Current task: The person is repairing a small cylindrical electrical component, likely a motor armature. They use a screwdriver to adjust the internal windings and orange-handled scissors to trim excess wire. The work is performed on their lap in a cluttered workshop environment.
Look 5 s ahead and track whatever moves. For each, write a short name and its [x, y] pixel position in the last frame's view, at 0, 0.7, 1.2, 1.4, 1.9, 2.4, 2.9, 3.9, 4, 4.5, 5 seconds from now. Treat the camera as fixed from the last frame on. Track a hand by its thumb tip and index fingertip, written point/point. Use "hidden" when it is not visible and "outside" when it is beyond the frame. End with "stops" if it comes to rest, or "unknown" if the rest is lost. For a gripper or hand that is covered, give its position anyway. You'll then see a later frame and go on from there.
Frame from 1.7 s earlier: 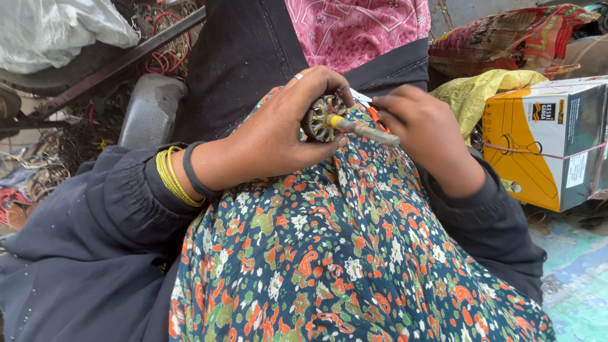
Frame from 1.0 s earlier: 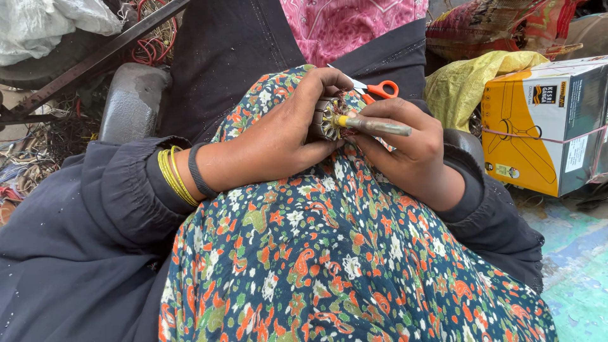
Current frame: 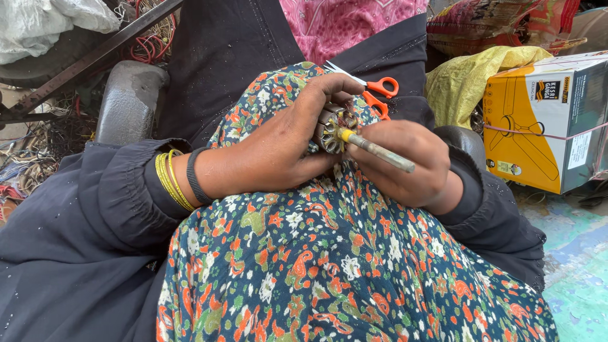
motor armature with metal shaft: [339, 132] [345, 133] [350, 132] [347, 135] [347, 136] [350, 134] [358, 124] [344, 138] [342, 133] [349, 130] [350, 139]
left hand: [342, 155]/[357, 81] [349, 156]/[358, 132] [350, 126]/[356, 148] [348, 113]/[360, 153] [356, 112]/[356, 157] [367, 145]/[358, 158] [349, 148]/[367, 95] [348, 133]/[366, 111] [347, 146]/[363, 107] [355, 146]/[369, 120] [352, 121]/[359, 151]
right hand: [354, 157]/[355, 147] [368, 152]/[367, 138] [374, 143]/[368, 128] [371, 144]/[365, 124] [369, 139]/[364, 113] [370, 144]/[370, 132] [377, 139]/[380, 126] [365, 154]/[370, 132] [366, 152]/[371, 135] [372, 148]/[380, 129] [367, 148]/[376, 134]

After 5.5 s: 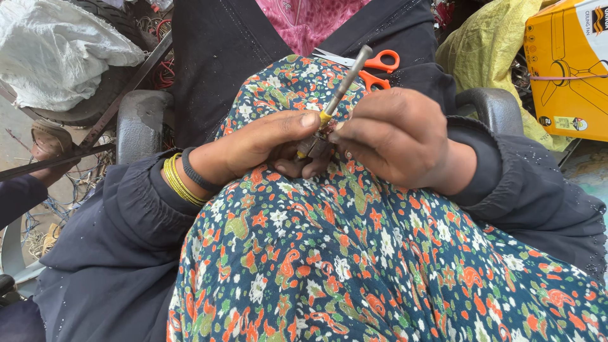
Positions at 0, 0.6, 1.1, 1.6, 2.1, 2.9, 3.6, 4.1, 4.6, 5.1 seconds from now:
motor armature with metal shaft: [317, 135] [316, 146] [314, 144] [319, 145] [314, 135] [314, 123] [317, 121] [316, 149] [304, 166] [305, 168]
small bundle of reddish copper wire: [329, 132] [329, 141] [329, 148] [335, 160] hidden hidden hidden hidden hidden hidden
left hand: [312, 113]/[335, 151] [317, 157]/[340, 149] [311, 174]/[342, 123] [320, 180]/[342, 125] [304, 147]/[339, 119] [294, 106]/[335, 119] [308, 120]/[336, 109] [323, 192]/[343, 133] [322, 212]/[351, 102] [313, 207]/[354, 117]
right hand: [332, 143]/[338, 123] [333, 153]/[331, 131] [348, 159]/[345, 139] [348, 159]/[345, 146] [351, 158]/[352, 145] [342, 175]/[340, 162] [355, 136]/[349, 103] [365, 168]/[343, 154] [354, 164]/[322, 151] [343, 164]/[336, 151]

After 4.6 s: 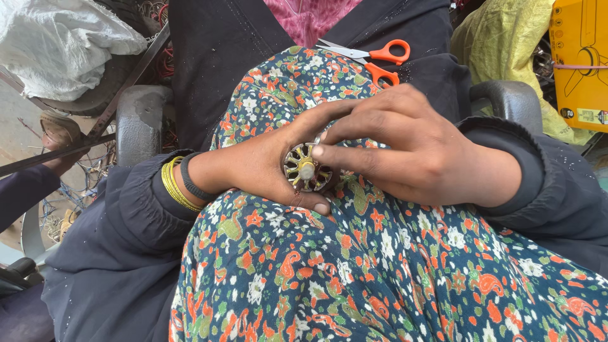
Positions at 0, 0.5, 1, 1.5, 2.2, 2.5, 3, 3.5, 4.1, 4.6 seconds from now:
motor armature with metal shaft: [308, 167] [308, 168] [310, 166] [314, 167] [316, 167] [322, 164] [315, 161] [304, 156] [306, 153] [311, 158]
left hand: [326, 214]/[357, 100] [317, 209]/[360, 114] [315, 208]/[358, 126] [322, 204]/[361, 110] [326, 205]/[362, 109] [329, 202]/[358, 111] [326, 203]/[360, 113] [317, 203]/[376, 110] [316, 197]/[367, 116] [317, 200]/[359, 123]
right hand: [359, 166]/[325, 153] [348, 166]/[340, 154] [339, 182]/[329, 166] [342, 180]/[337, 165] [344, 173]/[332, 157] [338, 173]/[344, 154] [358, 153]/[348, 140] [351, 167]/[324, 150] [352, 153]/[339, 136] [342, 166]/[335, 146]

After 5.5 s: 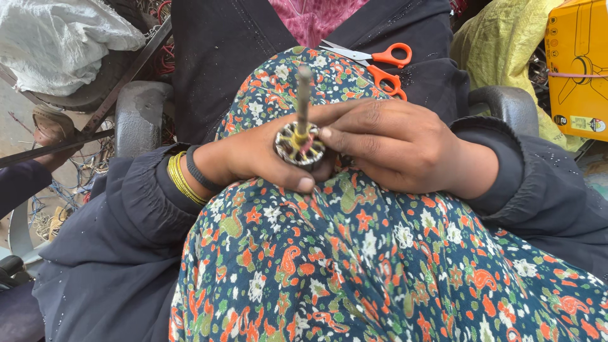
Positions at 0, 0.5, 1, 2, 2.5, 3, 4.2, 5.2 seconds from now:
motor armature with metal shaft: [300, 143] [298, 131] [327, 101] [267, 63] [289, 85] [281, 87] [267, 87] [272, 94]
small bundle of reddish copper wire: hidden hidden hidden [315, 109] [323, 91] [316, 104] [325, 88] [324, 117]
left hand: [310, 189]/[370, 110] [304, 169]/[361, 98] [333, 112]/[345, 104] [269, 56]/[279, 50] [300, 72]/[316, 66] [302, 89]/[308, 63] [302, 97]/[292, 76] [304, 112]/[291, 95]
right hand: [347, 155]/[327, 137] [354, 151]/[332, 128] [357, 122]/[351, 103] [347, 122]/[349, 118] [356, 100]/[358, 94] [338, 113]/[337, 87] [340, 102]/[327, 73] [351, 124]/[331, 117]

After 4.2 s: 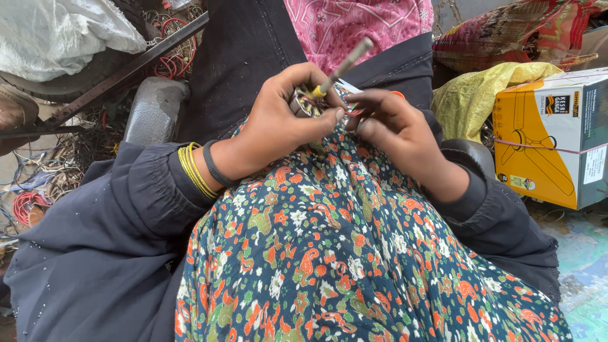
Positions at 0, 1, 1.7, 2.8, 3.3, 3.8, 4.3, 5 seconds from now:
motor armature with metal shaft: [312, 101] [315, 107] [325, 120] [323, 109] [322, 103] [313, 94] [317, 100] [320, 121]
small bundle of reddish copper wire: [351, 113] [350, 135] [359, 137] [352, 121] [353, 117] [352, 103] [344, 108] hidden
left hand: [341, 114]/[335, 96] [341, 126]/[331, 111] [344, 124]/[347, 115] [349, 130]/[348, 106] [346, 120]/[345, 104] [338, 92]/[340, 88] [335, 101]/[338, 94] [340, 130]/[352, 115]
right hand: [364, 126]/[354, 102] [369, 146]/[350, 138] [360, 148]/[360, 140] [359, 132]/[363, 116] [359, 125]/[370, 105] [366, 115]/[363, 103] [350, 130]/[352, 103] [366, 125]/[357, 125]

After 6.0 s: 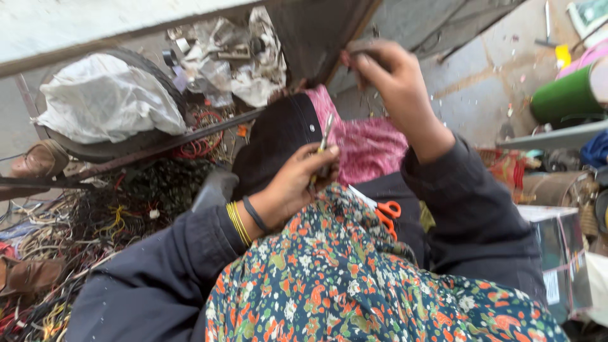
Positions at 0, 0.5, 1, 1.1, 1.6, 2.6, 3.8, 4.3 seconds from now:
motor armature with metal shaft: [321, 161] [318, 161] [328, 150] [332, 151] [348, 157] [350, 191] [338, 190] [330, 180]
left hand: [333, 151]/[333, 153] [312, 133]/[328, 147] [314, 124]/[341, 131] [319, 130]/[347, 136] [351, 173]/[357, 141] [351, 213]/[358, 171] [339, 204]/[352, 174] [342, 203]/[347, 162]

